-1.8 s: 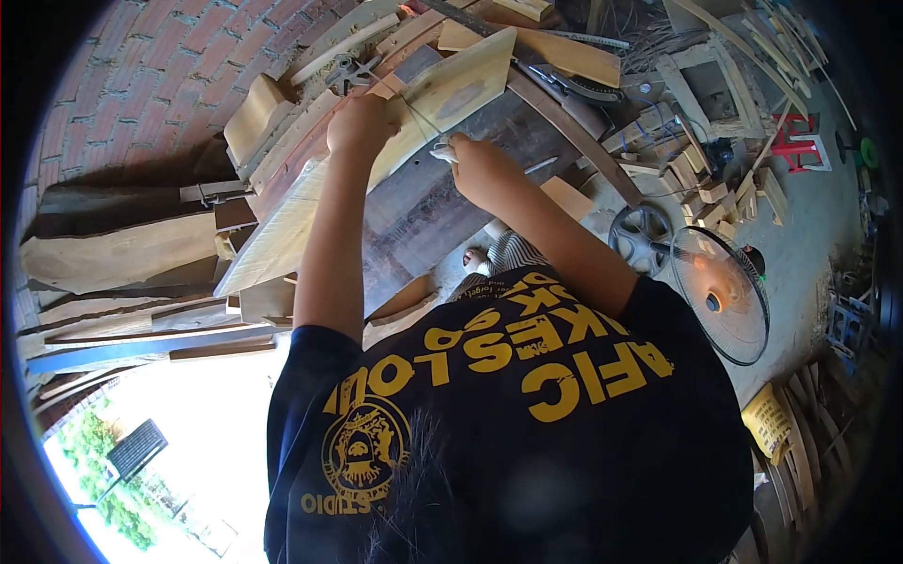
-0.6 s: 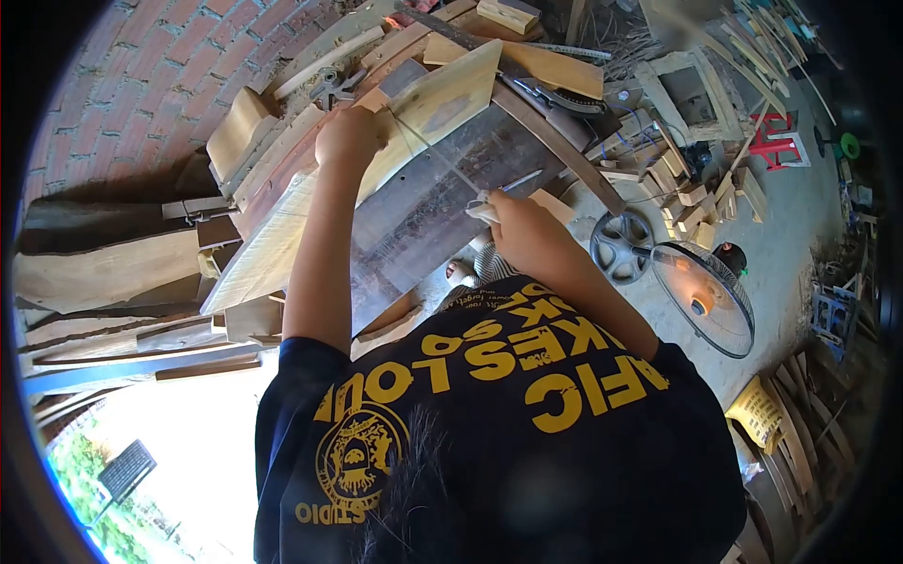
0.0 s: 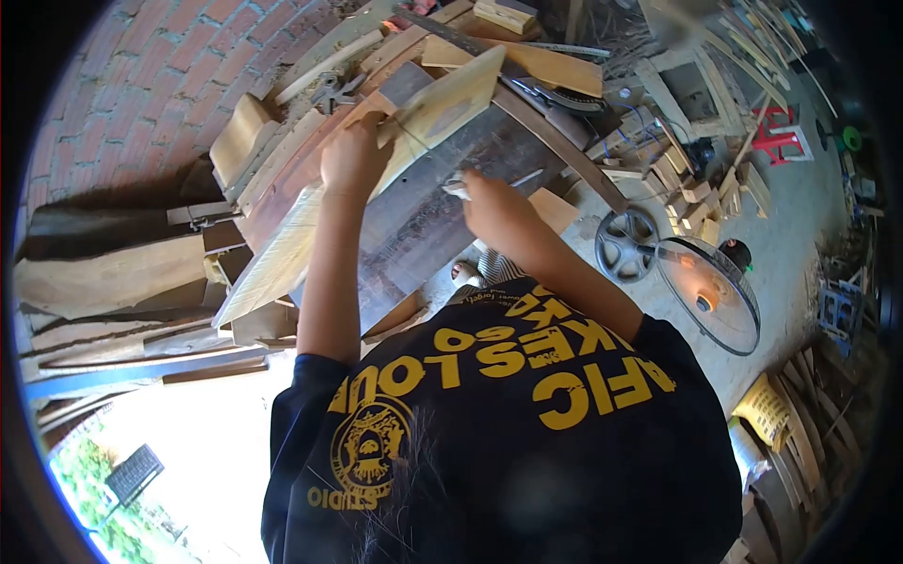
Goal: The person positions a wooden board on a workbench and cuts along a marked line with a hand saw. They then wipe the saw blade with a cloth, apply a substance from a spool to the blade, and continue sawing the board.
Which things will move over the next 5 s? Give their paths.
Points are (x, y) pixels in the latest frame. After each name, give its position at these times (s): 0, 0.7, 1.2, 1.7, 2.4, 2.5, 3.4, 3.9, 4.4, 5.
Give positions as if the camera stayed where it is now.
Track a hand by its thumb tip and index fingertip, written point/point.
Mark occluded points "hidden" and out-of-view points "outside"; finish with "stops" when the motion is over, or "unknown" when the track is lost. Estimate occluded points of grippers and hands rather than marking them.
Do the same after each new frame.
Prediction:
long pale wooden board: (370, 169) (252, 256) (252, 256) (252, 256) (311, 202) (314, 207) (326, 209) (324, 208) stops
thin hand saw with cloth-wrapped handle: (423, 145) (429, 149) (431, 149) (430, 149) (419, 147) (436, 159) (404, 130) (405, 131) stops
left hand: (390, 148)/(376, 126) (564, 486)/(614, 472) (625, 483)/(684, 471) (581, 437)/(641, 487) (383, 147)/(368, 135) (382, 148)/(370, 139) (388, 154)/(376, 147) (378, 145)/(377, 144) (385, 151)/(373, 142) (383, 149)/(371, 139)
right hand: (468, 197)/(468, 189) (469, 195)/(471, 187) (466, 194)/(469, 184) (465, 195)/(468, 185) (472, 211)/(473, 196) (482, 219)/(483, 205) (446, 177)/(444, 167) (450, 181)/(450, 164) (450, 184)/(448, 164) (458, 190)/(456, 174)

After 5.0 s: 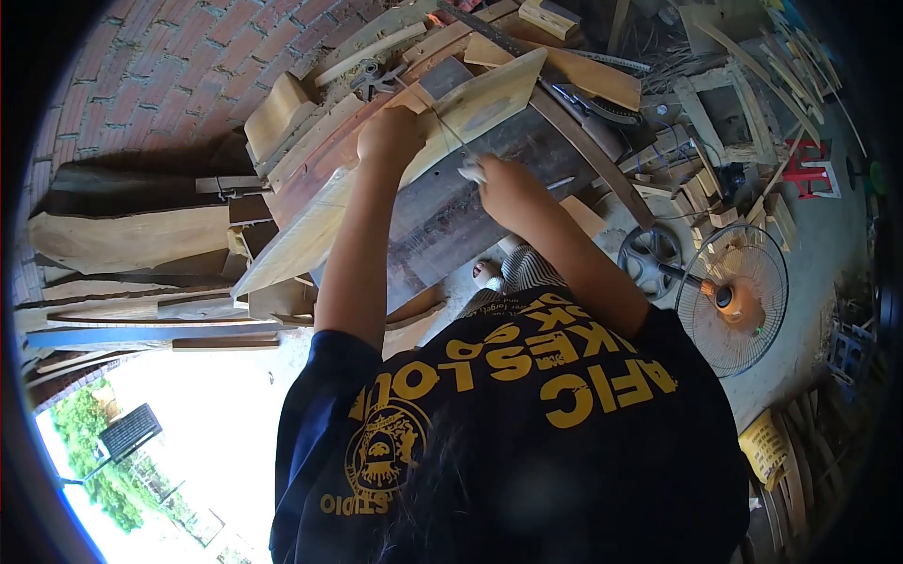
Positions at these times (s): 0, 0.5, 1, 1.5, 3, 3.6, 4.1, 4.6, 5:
long pale wooden board: (350, 190) (394, 154) (389, 152) (383, 147) (386, 145) (398, 149) (402, 150) (398, 158) (397, 160)
thin hand saw with cloth-wrapped handle: (447, 128) (442, 124) (431, 109) (437, 115) (444, 123) (464, 145) (462, 139) (470, 146) (469, 147)
left hand: (419, 140)/(407, 128) (411, 131)/(398, 118) (406, 130)/(394, 114) stops
right hand: (489, 188)/(489, 172) (489, 185)/(486, 167) (477, 167)/(476, 160) (479, 175)/(481, 165) (484, 182)/(485, 170) (500, 198)/(499, 187) (499, 195)/(496, 184) (510, 203)/(508, 189) (510, 207)/(509, 189)

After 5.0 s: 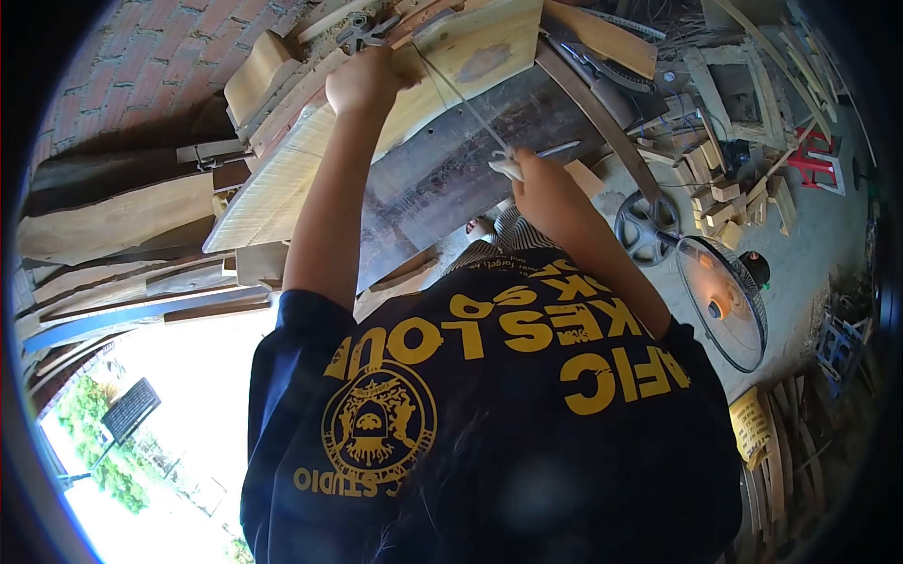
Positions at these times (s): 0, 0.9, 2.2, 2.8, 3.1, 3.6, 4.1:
long pale wooden board: (387, 120) (348, 149) (346, 157) (379, 121) (395, 122) (397, 121) (354, 158)
thin hand saw with cloth-wrapped handle: (468, 107) (459, 97) (435, 72) (461, 83) (473, 111) (477, 108) (457, 93)
left hand: (415, 84)/(387, 63) (417, 92)/(405, 89) (416, 91)/(401, 84) (414, 81)/(388, 59) (417, 88)/(393, 78) (412, 82)/(392, 75) (419, 98)/(413, 97)
right hand: (512, 175)/(511, 155) (501, 163)/(495, 141) (477, 126)/(478, 112) (505, 144)/(506, 134) (518, 188)/(520, 174) (517, 185)/(520, 168) (496, 153)/(496, 137)

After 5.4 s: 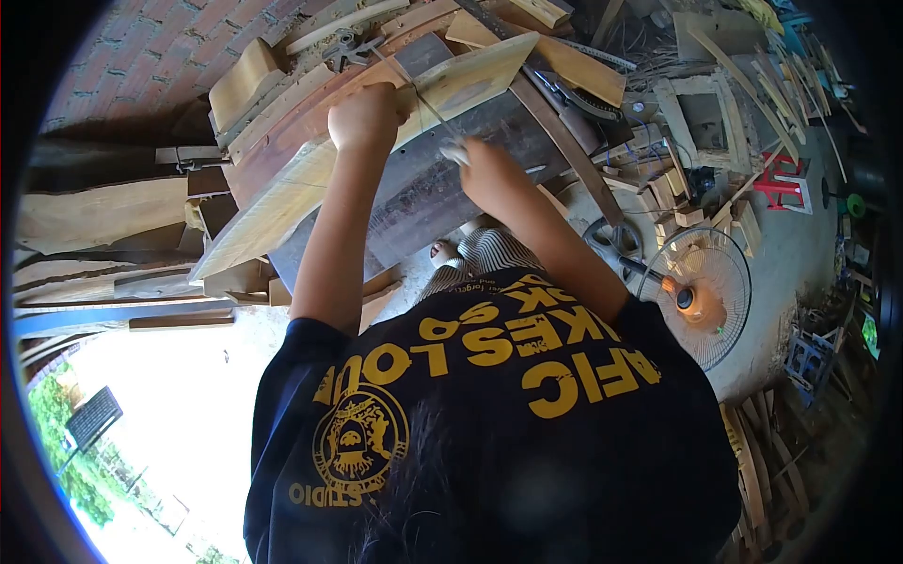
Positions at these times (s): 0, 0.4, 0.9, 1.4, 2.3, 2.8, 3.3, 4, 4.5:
long pale wooden board: (333, 166) (327, 160) (329, 164) (331, 163) (332, 161) (330, 156) (327, 157) (317, 149) (361, 128)
thin hand saw with cloth-wrapped handle: (429, 107) (452, 137) (452, 137) (430, 113) (425, 101) (456, 141) (430, 114) (443, 127) (398, 69)
left hand: (398, 114)/(388, 112) (394, 110)/(387, 108) (397, 115)/(390, 113) (397, 113)/(386, 110) (396, 115)/(391, 115) (392, 110)/(389, 107) (396, 109)/(386, 102) (395, 102)/(373, 84) (391, 100)/(370, 83)
right hand: (465, 169)/(464, 152) (490, 200)/(489, 184) (483, 198)/(484, 177) (469, 178)/(469, 161) (461, 162)/(464, 147) (493, 211)/(491, 187) (463, 178)/(462, 164) (473, 190)/(474, 177) (427, 124)/(431, 115)

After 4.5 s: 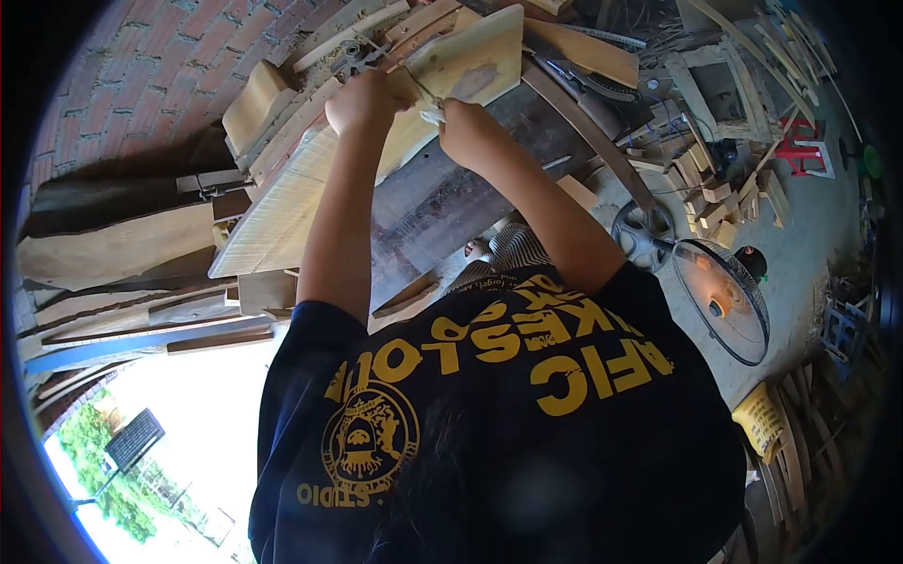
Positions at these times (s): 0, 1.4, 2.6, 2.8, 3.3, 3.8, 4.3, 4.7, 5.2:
long pale wooden board: (381, 138) (389, 127) (364, 184) (368, 185) (361, 182) (356, 169) (352, 162) (351, 164) (376, 184)
thin hand saw with cloth-wrapped handle: (409, 75) (451, 134) (430, 91) (470, 137) (423, 85) (479, 147) (477, 142) (476, 140) (415, 81)
left hand: (407, 107)/(383, 92) (410, 108)/(385, 87) (428, 128)/(419, 124) (425, 130)/(418, 131) (431, 129)/(418, 125) (415, 118)/(407, 115) (414, 114)/(405, 114) (415, 114)/(404, 114) (433, 134)/(420, 128)
right hand: (447, 127)/(450, 117) (496, 204)/(495, 190) (472, 151)/(475, 142) (507, 197)/(507, 184) (466, 147)/(471, 138) (527, 222)/(530, 210) (523, 215)/(526, 203) (525, 217)/(528, 203) (462, 140)/(466, 135)

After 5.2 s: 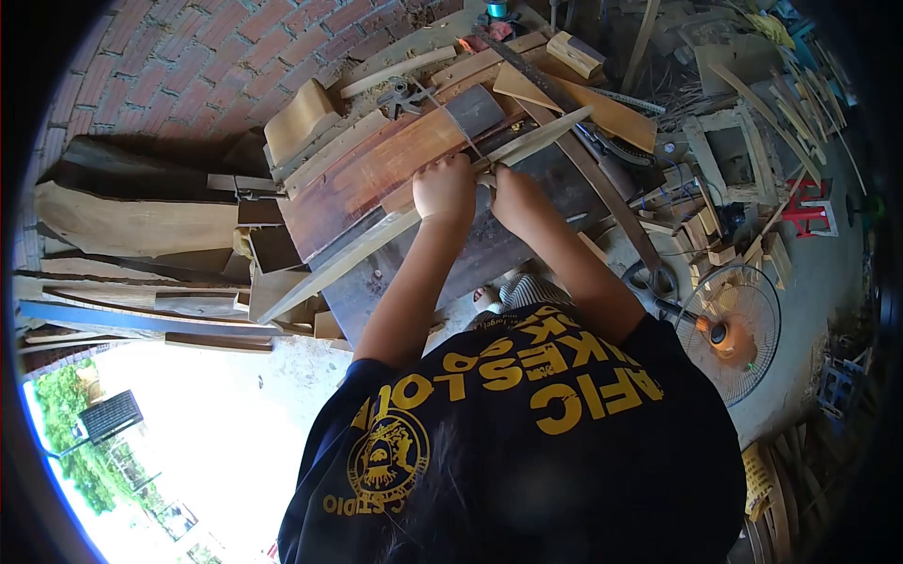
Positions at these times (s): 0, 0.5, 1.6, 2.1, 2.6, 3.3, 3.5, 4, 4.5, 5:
long pale wooden board: (412, 217) (394, 195) (396, 201) (397, 199) (390, 195) (386, 191) (386, 193) (419, 176) (427, 177) (424, 184)
thin hand saw with cloth-wrapped handle: (460, 128) (513, 193) (469, 139) (462, 128) (477, 149) (469, 136) (472, 141) (589, 238) (578, 218) (562, 211)
left hand: (469, 180)/(459, 172) (452, 156)/(447, 156) (461, 166)/(449, 159) (457, 162)/(448, 158) (459, 162)/(444, 152) (455, 158)/(432, 140) (456, 158)/(427, 139) (450, 147)/(428, 127) (459, 128)/(437, 115) (462, 140)/(439, 120)
right hand: (494, 189)/(498, 185) (549, 266)/(551, 252) (501, 198)/(503, 190) (501, 197)/(502, 185) (509, 209)/(509, 201) (497, 197)/(499, 192) (498, 205)/(499, 197) (593, 312)/(594, 304) (590, 291)/(592, 286) (581, 278)/(584, 275)

